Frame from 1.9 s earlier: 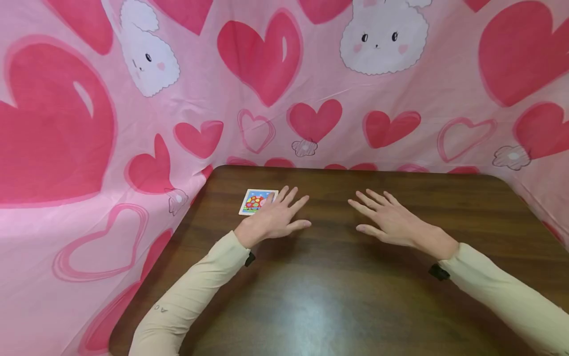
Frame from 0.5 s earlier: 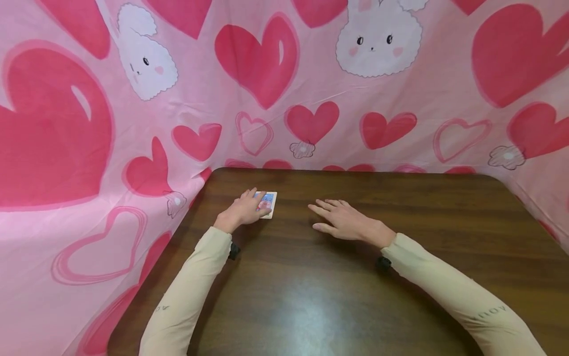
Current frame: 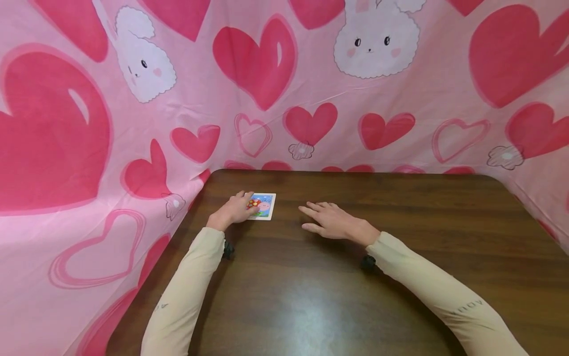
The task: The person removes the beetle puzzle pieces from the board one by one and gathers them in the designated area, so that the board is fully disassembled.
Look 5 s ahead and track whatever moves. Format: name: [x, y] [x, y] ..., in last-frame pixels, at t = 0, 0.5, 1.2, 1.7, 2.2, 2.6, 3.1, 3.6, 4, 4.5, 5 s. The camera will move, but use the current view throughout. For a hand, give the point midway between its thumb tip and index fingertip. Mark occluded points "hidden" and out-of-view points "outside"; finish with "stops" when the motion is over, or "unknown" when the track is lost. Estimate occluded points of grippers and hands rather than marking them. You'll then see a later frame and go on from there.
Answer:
wooden beetle puzzle board: [259, 207] [258, 207] [257, 207] [259, 208] [269, 215] [275, 216] [285, 216] [297, 217] [311, 216] [326, 218] [337, 222]
blue and red corner puzzle piece: hidden hidden [250, 200] [252, 200] [262, 206] [266, 207] [276, 208] [288, 208] [301, 207] [316, 209] [326, 212]
blue edge puzzle piece: [260, 198] [260, 198] [258, 198] [261, 199] [271, 205] [276, 206] [285, 207] [298, 207] [311, 207] [326, 208] [337, 212]
blue corner puzzle piece: [268, 199] [268, 199] [267, 199] [269, 200] [281, 207] [285, 208] [295, 208] [307, 209] [321, 208] [336, 210] [347, 214]
red spotted puzzle piece: hidden hidden [248, 207] [254, 209] [260, 212] [265, 215] [276, 215] [287, 216] [301, 215] [315, 217] [326, 221]
left hand: [255, 202] [248, 201] [245, 205] [249, 207] [259, 212] [263, 216] [273, 219] [285, 220] [299, 219] [314, 221] [325, 226]
right hand: [302, 220] [291, 222] [286, 223] [283, 223] [283, 224] [288, 226] [299, 227] [313, 227] [328, 229] [343, 231] [355, 237]

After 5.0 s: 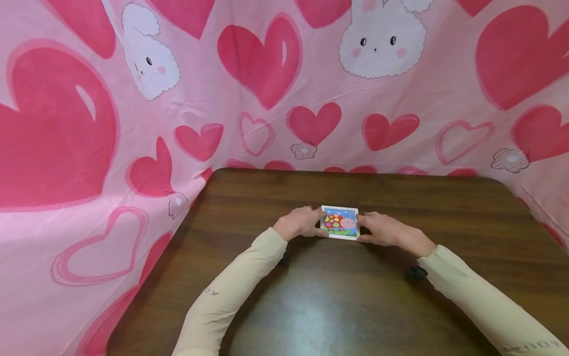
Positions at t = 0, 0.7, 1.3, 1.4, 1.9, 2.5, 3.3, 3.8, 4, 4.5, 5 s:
blue and red corner puzzle piece: [329, 213] [330, 213] [329, 212] [329, 212] [329, 212] [329, 212] [329, 211] [329, 211] [330, 211] [339, 207] [357, 207]
right hand: [358, 238] [355, 232] [337, 219] [335, 218] [331, 215] [330, 216] [330, 215] [331, 213] [330, 210] [340, 205] [359, 205]

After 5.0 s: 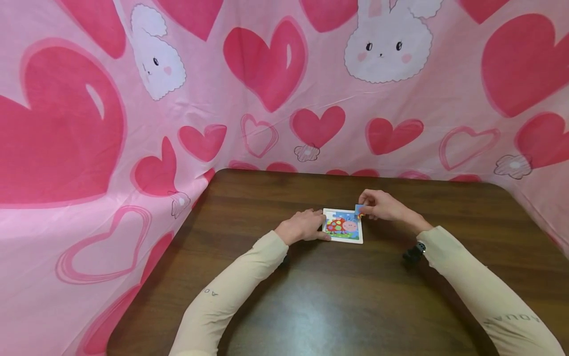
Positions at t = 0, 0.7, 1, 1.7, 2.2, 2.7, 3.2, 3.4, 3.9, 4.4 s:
blue and red corner puzzle piece: [360, 211] [384, 216] [388, 218] stops
right hand: [361, 209] [386, 216] [391, 218] [374, 213] [358, 212] [344, 217] stops

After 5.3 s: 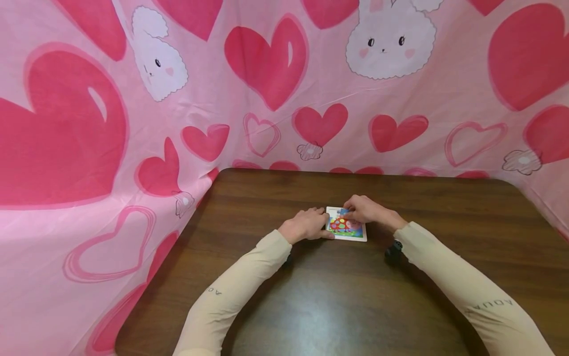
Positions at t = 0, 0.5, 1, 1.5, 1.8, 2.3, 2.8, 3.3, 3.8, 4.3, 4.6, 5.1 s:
blue edge puzzle piece: [344, 213] [356, 211] [380, 210] [400, 213] [408, 217] [410, 219] stops
right hand: [344, 219] [359, 213] [384, 212] [404, 215] [413, 220] [414, 218] [400, 213] [377, 212] [362, 215] [359, 217] stops

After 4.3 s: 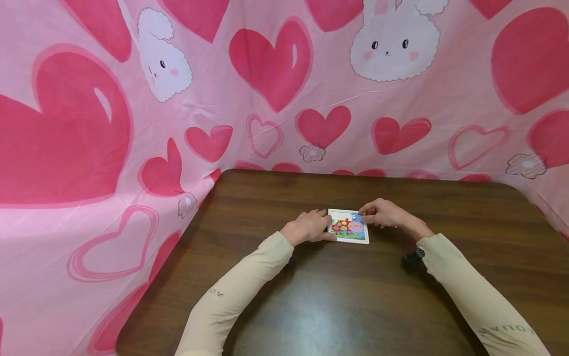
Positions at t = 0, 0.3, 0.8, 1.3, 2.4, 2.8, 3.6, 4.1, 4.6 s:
blue corner puzzle piece: [357, 218] [357, 218] [357, 217] [357, 215] [381, 209] [393, 209] [430, 217] [438, 224] [439, 226]
right hand: [362, 219] [360, 221] [360, 220] [359, 218] [384, 209] [398, 208] [434, 218] [443, 225] [438, 225]

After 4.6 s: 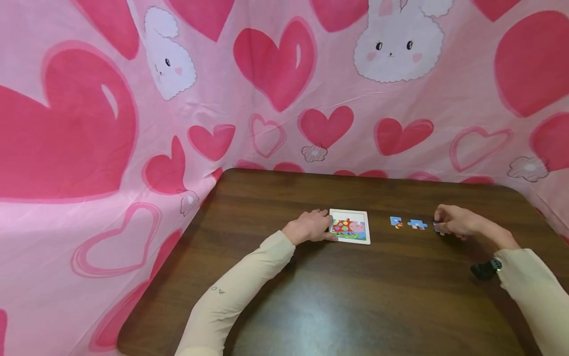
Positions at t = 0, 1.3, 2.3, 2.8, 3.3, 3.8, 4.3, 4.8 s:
right hand: [439, 226] [378, 213] [348, 224] [343, 226] [342, 226] [343, 225] [341, 229] [349, 229]

